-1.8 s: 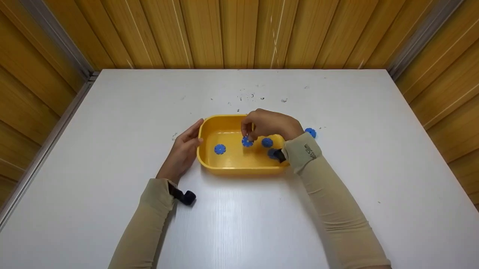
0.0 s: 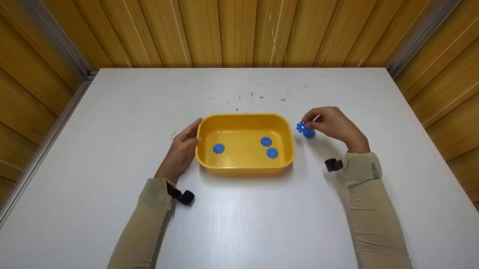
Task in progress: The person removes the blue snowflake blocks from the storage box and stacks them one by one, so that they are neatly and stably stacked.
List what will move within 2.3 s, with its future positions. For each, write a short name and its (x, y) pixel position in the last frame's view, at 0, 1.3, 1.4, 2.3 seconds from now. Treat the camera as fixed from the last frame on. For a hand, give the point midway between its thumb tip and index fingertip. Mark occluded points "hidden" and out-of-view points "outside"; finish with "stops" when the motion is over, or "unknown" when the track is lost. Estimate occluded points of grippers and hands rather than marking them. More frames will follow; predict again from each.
right hand: (308, 127) (318, 129) stops

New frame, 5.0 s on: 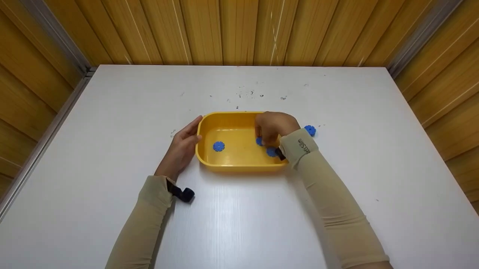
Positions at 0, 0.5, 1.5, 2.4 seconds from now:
blue snowflake block: (260, 140) (255, 144) (254, 144) (262, 129)
right hand: (266, 144) (259, 148) (258, 144) (267, 129)

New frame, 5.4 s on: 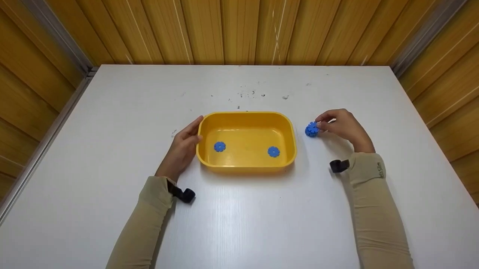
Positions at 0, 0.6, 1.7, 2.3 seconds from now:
right hand: (321, 127) (320, 128) (317, 122) (302, 115)

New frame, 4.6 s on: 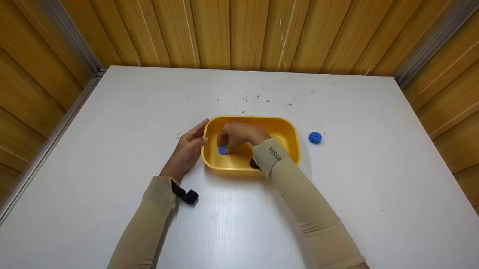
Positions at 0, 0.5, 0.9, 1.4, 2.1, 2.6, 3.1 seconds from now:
blue snowflake block: (223, 150) (225, 152) (227, 151) (232, 151) (242, 143) (254, 135) (271, 131)
right hand: (227, 152) (230, 155) (231, 153) (235, 151) (245, 143) (257, 137) (276, 131)

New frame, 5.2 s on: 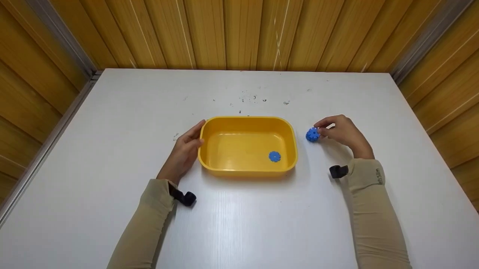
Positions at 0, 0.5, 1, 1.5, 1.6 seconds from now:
right hand: (321, 131) (320, 132) (317, 129) (303, 128) (298, 129)

